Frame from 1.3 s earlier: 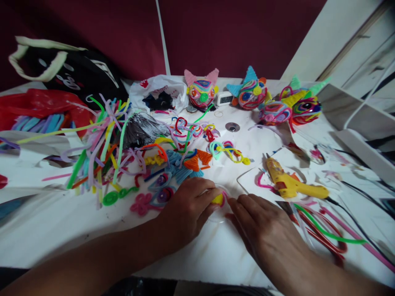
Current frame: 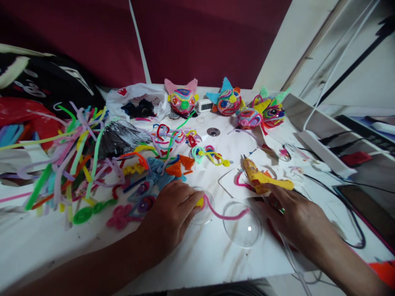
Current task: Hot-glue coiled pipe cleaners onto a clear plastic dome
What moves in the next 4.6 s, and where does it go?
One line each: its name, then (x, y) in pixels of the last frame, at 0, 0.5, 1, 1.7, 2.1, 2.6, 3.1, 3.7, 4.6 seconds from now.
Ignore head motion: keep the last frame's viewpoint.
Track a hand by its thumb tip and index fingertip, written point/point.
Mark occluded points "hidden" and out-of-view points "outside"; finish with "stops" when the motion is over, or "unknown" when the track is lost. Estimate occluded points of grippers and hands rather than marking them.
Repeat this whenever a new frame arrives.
yellow hot glue gun: (260, 180) (259, 181) (273, 170) (286, 174) (272, 181) (273, 180) (273, 180) (273, 180) (278, 173)
pink pipe cleaner: (221, 215) (223, 212) (223, 211) stops
looped pink pipe cleaner scrap: (240, 181) (240, 181) (256, 169) (283, 151) (264, 166) (294, 152) (334, 135) hidden hidden
white paper sheet: (236, 178) (236, 178) (236, 178) (236, 178) (236, 178) (236, 178) (236, 178) (236, 178) (242, 173)
right hand: (264, 201)/(265, 188) (267, 187)/(266, 177) (283, 178)/(276, 171) (293, 175)/(277, 175) (289, 185)/(282, 185) (259, 167)/(257, 171) (345, 135)/(343, 136) (314, 165)/(307, 165) (284, 173)/(288, 167)

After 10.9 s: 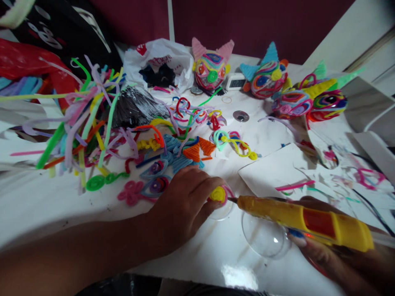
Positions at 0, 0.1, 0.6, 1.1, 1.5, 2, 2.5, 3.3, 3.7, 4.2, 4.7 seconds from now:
yellow hot glue gun: hidden (310, 220) (328, 200) (305, 167) (293, 172) stops
clear plastic dome with yellow coil: (219, 200) (219, 200) (218, 200) (217, 201) (217, 203) (220, 203) (218, 203) (222, 204) (222, 200) (220, 198) (232, 194)
pink pipe cleaner: (230, 193) (229, 192) (245, 202) (248, 204) (247, 203) (244, 201) (234, 196) (228, 202) (222, 198) (223, 192) (234, 187)
left hand: (220, 200)/(226, 187) (220, 200)/(226, 186) (220, 199)/(226, 186) (213, 199)/(224, 184) (211, 201)/(222, 184) (218, 203)/(225, 186) (218, 203)/(225, 185) (215, 201)/(231, 195) (212, 200)/(228, 193) (219, 196)/(228, 193) (234, 196)/(240, 189)

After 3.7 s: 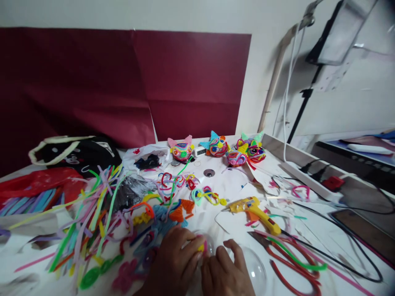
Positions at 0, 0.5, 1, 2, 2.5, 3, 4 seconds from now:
clear plastic dome with yellow coil: (203, 248) (202, 247) (209, 241) (209, 237) stops
pink pipe cleaner: (206, 248) (205, 243) (212, 235) (212, 233) (212, 234) stops
left hand: (196, 251)/(206, 241) (200, 245)/(207, 241) (209, 241)/(214, 234) (208, 238)/(211, 233) (206, 239)/(209, 216) (210, 241)/(207, 208) (206, 248)/(206, 213)
right hand: (207, 260)/(204, 272) (196, 258)/(199, 263) (215, 245)/(223, 253) (223, 244)/(221, 255) (221, 251)/(215, 256) (219, 255)/(213, 259) (214, 241)/(220, 253)

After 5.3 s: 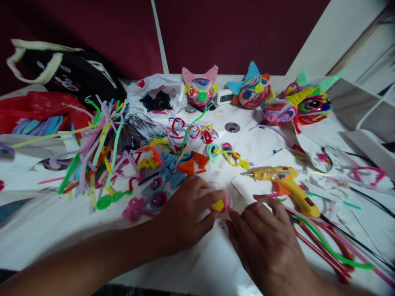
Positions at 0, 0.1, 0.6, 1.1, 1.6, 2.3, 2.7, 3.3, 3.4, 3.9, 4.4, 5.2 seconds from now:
pink pipe cleaner: (226, 205) (227, 204) (225, 207) (227, 206) (226, 202) (223, 199) (221, 200) (222, 198) (222, 199) (222, 198) (227, 199) (236, 193)
left hand: (218, 212)/(227, 195) (218, 212)/(227, 197) (218, 213)/(225, 201) (215, 211)/(224, 197) (217, 208)/(225, 196) (218, 207)/(222, 194) (211, 208)/(223, 195) (213, 208)/(222, 194) (214, 207)/(224, 194) (215, 205)/(226, 186) (222, 209)/(230, 197) (220, 204)/(227, 196)
right hand: (231, 219)/(228, 222) (231, 219)/(228, 224) (232, 222)/(227, 227) (233, 217)/(229, 223) (232, 212)/(229, 219) (227, 210)/(227, 212) (225, 213)/(230, 220) (224, 205)/(230, 210) (225, 205)/(230, 211) (223, 207)/(229, 217) (230, 204)/(235, 211) (300, 203)/(298, 191)

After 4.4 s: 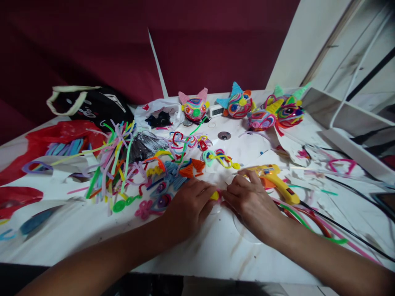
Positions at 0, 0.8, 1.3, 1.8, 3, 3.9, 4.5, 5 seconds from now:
yellow hot glue gun: (271, 176) (269, 175) (274, 171) (287, 154) (266, 191) (259, 190) (266, 194) (264, 193)
pink pipe cleaner: (220, 193) (225, 187) (224, 186) (224, 185) (216, 192) (215, 191) (221, 183) (221, 183)
white paper sheet: (236, 178) (236, 178) (248, 173) (248, 167) (236, 167) stops
left hand: (215, 200)/(221, 191) (213, 197)/(219, 190) (211, 198)/(218, 189) (211, 198)/(218, 189) (211, 197)/(213, 180) stops
right hand: (222, 197)/(227, 203) (280, 192)/(280, 183) (285, 183)/(288, 188) (292, 175)/(299, 162) (260, 204)/(259, 199) (254, 205)/(250, 195) (261, 208)/(258, 198) unknown

